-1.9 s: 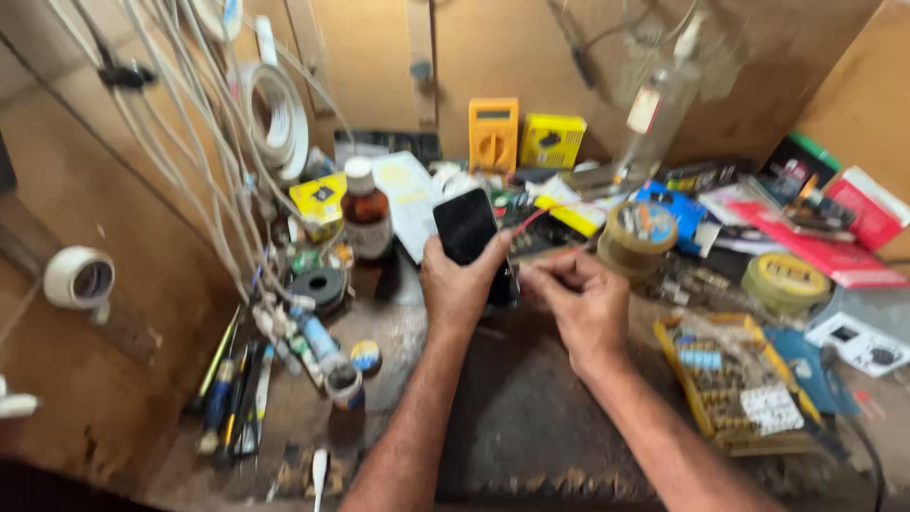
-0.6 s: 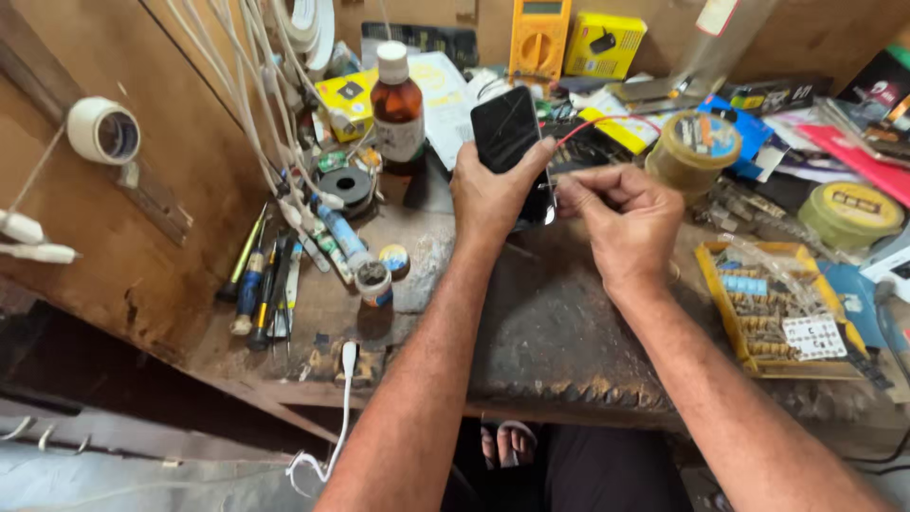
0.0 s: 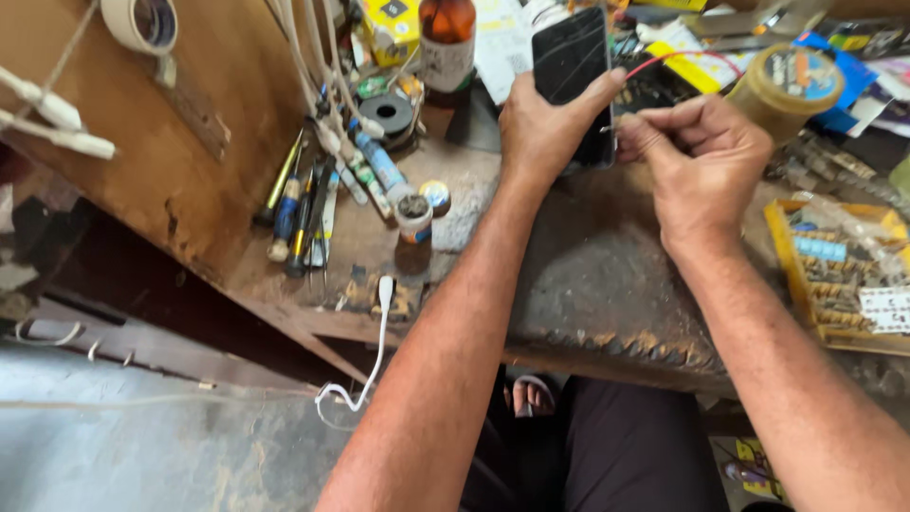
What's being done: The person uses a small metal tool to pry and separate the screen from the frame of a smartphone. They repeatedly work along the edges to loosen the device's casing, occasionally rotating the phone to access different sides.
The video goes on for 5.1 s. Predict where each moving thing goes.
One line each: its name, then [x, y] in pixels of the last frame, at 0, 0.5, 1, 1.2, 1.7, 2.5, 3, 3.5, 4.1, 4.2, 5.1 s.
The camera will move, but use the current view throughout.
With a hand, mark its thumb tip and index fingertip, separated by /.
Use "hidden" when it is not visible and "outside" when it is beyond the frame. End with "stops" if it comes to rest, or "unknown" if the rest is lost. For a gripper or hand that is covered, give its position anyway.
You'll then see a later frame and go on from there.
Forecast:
thin metal ejector pin: [614, 128] [617, 122] [621, 114] [620, 117] [621, 125] [626, 114] [632, 114] [632, 106] [625, 107] [623, 110] [645, 105]
left hand: [616, 78]/[574, 85] [620, 72]/[580, 76] [622, 61]/[575, 71] [625, 63]/[578, 70] [624, 66]/[580, 75] [624, 66]/[576, 78] [619, 52]/[589, 69] [621, 54]/[593, 73] [618, 50]/[601, 71] [621, 49]/[601, 70] [615, 52]/[584, 69]
right hand: [631, 117]/[649, 121] [636, 113]/[650, 115] [640, 112]/[651, 110] [637, 114]/[648, 112] [640, 117]/[648, 116] [652, 111]/[657, 105] [659, 105]/[663, 103] [658, 101]/[659, 100] [651, 112]/[650, 111] [649, 115]/[647, 115] [681, 103]/[680, 102]

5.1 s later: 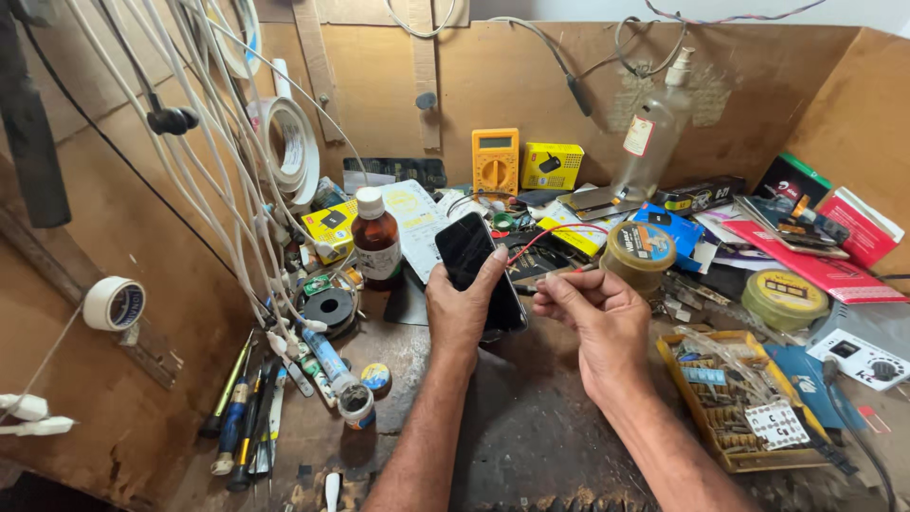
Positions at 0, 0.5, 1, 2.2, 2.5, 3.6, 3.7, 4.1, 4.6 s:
black smartphone with cracked screen: [481, 273] [475, 272] [475, 273] [463, 272] [475, 275] [490, 277] [492, 278] [493, 279] [497, 286]
thin metal ejector pin: [533, 286] [518, 294] [517, 293] [502, 290] [527, 286] hidden hidden hidden hidden
left hand: [500, 252]/[484, 260] [490, 250]/[483, 256] [489, 251]/[487, 257] [480, 250]/[465, 266] [484, 250]/[482, 254] [516, 261]/[480, 271] [520, 260]/[476, 268] [524, 264]/[473, 271] [531, 272]/[482, 268]
right hand: [558, 282]/[557, 280] [534, 295]/[537, 291] [532, 298]/[536, 295] [512, 304]/[517, 298] [549, 288]/[550, 288] [567, 307]/[574, 295] [559, 315]/[563, 314] [543, 328]/[548, 325] [537, 336]/[552, 337]

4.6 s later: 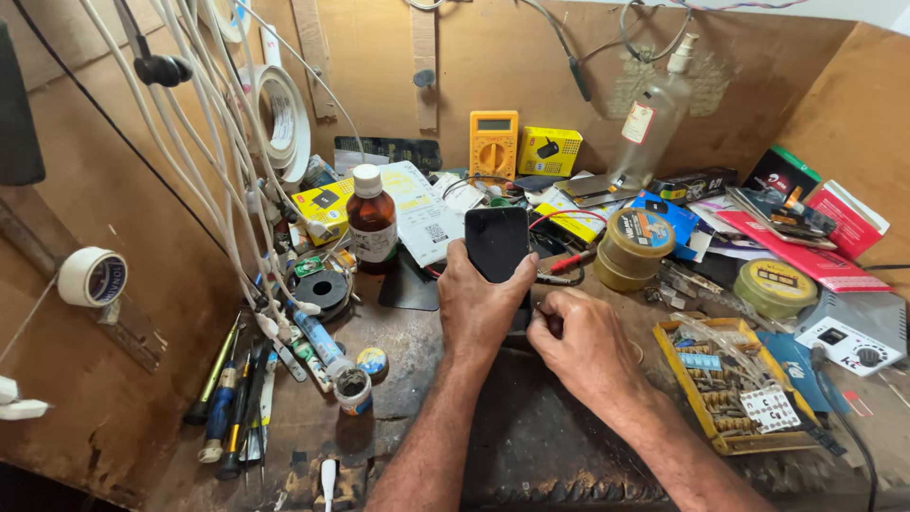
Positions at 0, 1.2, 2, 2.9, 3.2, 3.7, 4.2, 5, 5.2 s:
black smartphone with cracked screen: [498, 270] [479, 257] stops
thin metal ejector pin: hidden [548, 310] [567, 329] [529, 284] [531, 283] [527, 282] [527, 280] [545, 274] [535, 282]
left hand: [534, 257]/[482, 252] [492, 237]/[491, 235] [508, 239]/[487, 241] [510, 240]/[484, 244] [510, 241]/[483, 243] [512, 240]/[482, 248] [512, 239]/[480, 247] [516, 241]/[483, 247] [522, 241]/[482, 249]
right hand: [537, 322]/[551, 323] [550, 319]/[574, 314] [572, 330]/[571, 324] [536, 292]/[539, 294] [538, 287]/[539, 290] [537, 289]/[538, 291] [536, 290]/[537, 291] [537, 286]/[537, 291] [541, 290]/[544, 294]

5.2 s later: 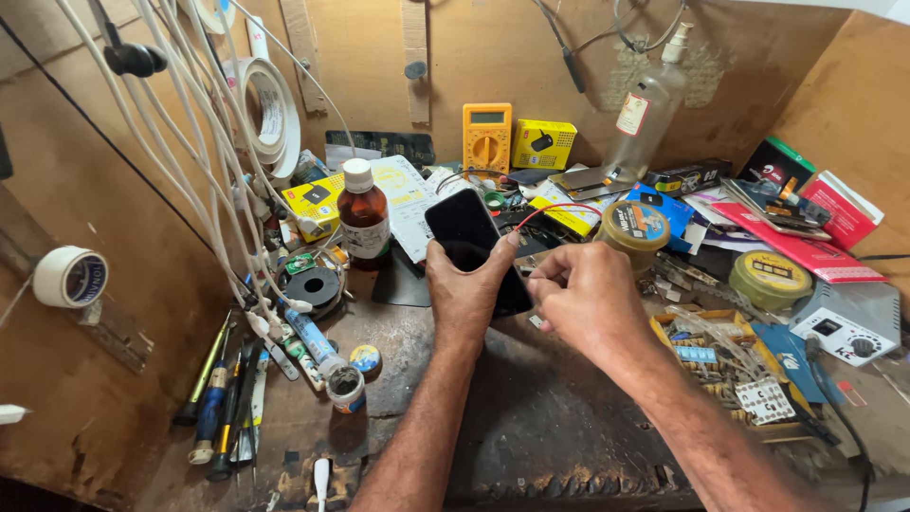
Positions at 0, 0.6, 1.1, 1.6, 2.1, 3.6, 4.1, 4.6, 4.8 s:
black smartphone with cracked screen: [478, 253] [467, 253] [465, 254] [469, 253] [474, 257] [495, 267] [478, 263] stops
thin metal ejector pin: [528, 277] [517, 270] [514, 271] [515, 273] hidden hidden hidden [595, 301] [595, 301]
small SIM tray: hidden hidden hidden hidden hidden hidden [558, 295] [539, 300] [539, 300]
left hand: [514, 236]/[474, 244] [499, 233]/[461, 244] [501, 233]/[445, 254] [504, 235]/[441, 254] [506, 236]/[438, 251] [529, 258]/[470, 256] [513, 249]/[450, 247] [499, 242]/[477, 233] [500, 243]/[478, 233]
right hand: [534, 285]/[536, 288] [523, 278]/[532, 279] [522, 282]/[528, 281] [525, 284]/[532, 283] [567, 303]/[581, 298] [544, 285]/[547, 295] [574, 284]/[580, 294] [533, 301]/[525, 294] [524, 312]/[515, 296]

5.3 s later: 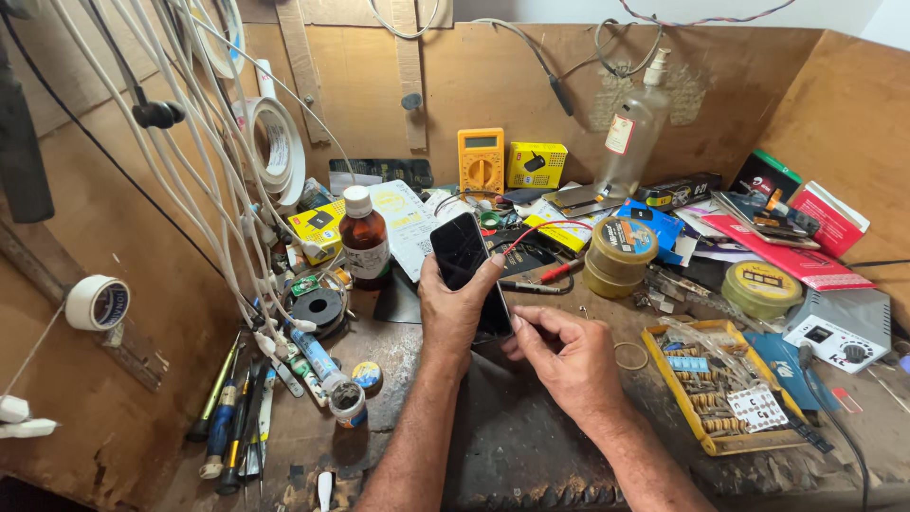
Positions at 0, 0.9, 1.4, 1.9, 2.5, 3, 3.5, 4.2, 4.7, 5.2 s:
black smartphone with cracked screen: [471, 276] [476, 278] [475, 280] [477, 278] [481, 279] [486, 283] [491, 284] [497, 288] [481, 267] [478, 278]
left hand: [497, 260]/[473, 248] [508, 265]/[477, 255] [485, 248]/[471, 251] [484, 247]/[468, 257] [488, 247]/[470, 253] [499, 248]/[477, 260] [524, 262]/[482, 262] [535, 277]/[490, 251] [519, 250]/[435, 241] [510, 258]/[466, 246]
right hand: [517, 325]/[510, 315] [520, 316]/[511, 311] [513, 307]/[503, 297] [513, 302]/[505, 291] [509, 265]/[503, 270] [512, 240]/[499, 218] [520, 226]/[507, 224] [541, 236]/[526, 233] [383, 368]/[387, 359] [279, 404]/[274, 411]

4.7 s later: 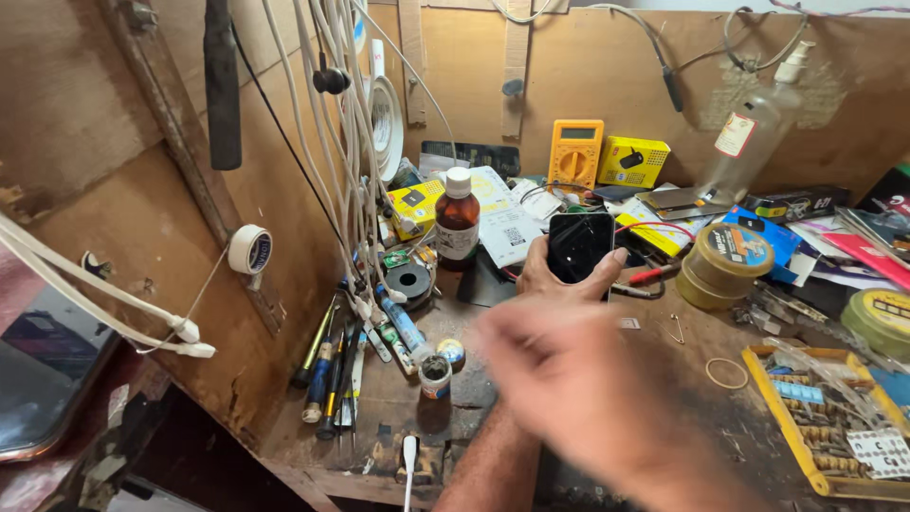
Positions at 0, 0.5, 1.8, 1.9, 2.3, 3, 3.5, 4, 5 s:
black smartphone with cracked screen: [580, 267] [582, 278] [585, 289] [586, 288] [584, 288] [585, 285] [573, 276] [584, 270] [592, 274]
flat metal pry blade with blue and yellow label: [355, 370] hidden hidden hidden hidden [362, 386] [406, 347] [646, 263] [651, 254]
left hand: [625, 254]/[535, 237] [622, 261]/[570, 244] [628, 270]/[577, 253] [629, 271]/[580, 255] [627, 271]/[577, 253] [625, 269]/[573, 248] [611, 267]/[563, 260] [612, 249]/[560, 209] [570, 229]/[571, 215]
right hand: [494, 351]/[496, 343] [377, 371]/[371, 377] [354, 353]/[369, 345] [352, 355]/[362, 359] [340, 348]/[360, 353] [364, 348]/[375, 355] [396, 279]/[407, 287] [641, 275]/[644, 245] [645, 254]/[647, 238]

